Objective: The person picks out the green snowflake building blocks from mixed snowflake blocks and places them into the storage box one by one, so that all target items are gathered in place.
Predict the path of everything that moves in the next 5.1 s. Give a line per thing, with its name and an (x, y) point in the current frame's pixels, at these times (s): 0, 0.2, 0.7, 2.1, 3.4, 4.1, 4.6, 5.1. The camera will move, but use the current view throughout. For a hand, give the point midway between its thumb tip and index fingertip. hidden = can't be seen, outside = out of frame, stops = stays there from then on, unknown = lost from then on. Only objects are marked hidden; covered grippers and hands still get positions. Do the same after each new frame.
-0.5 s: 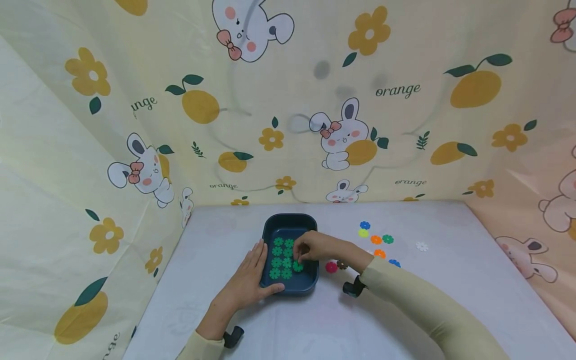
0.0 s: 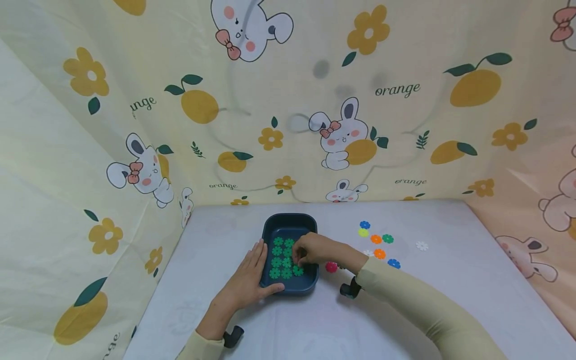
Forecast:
green snowflake block: (388, 238) (388, 238) (388, 238) (388, 238) (388, 238) (389, 238) (387, 239) (373, 233)
right hand: (301, 265) (301, 265) (302, 266) (340, 237) (393, 235) (395, 239) (394, 236) (380, 230)

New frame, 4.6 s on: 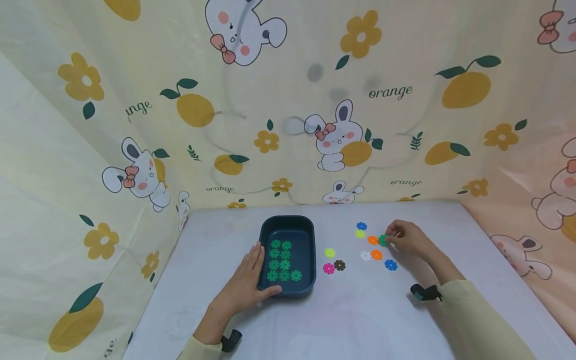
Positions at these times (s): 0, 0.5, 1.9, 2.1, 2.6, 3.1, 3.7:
green snowflake block: (383, 240) (369, 234) (307, 244) (301, 245) (292, 255) (295, 261) (295, 262)
right hand: (390, 237) (376, 231) (314, 240) (308, 241) (297, 249) (299, 255) (299, 257)

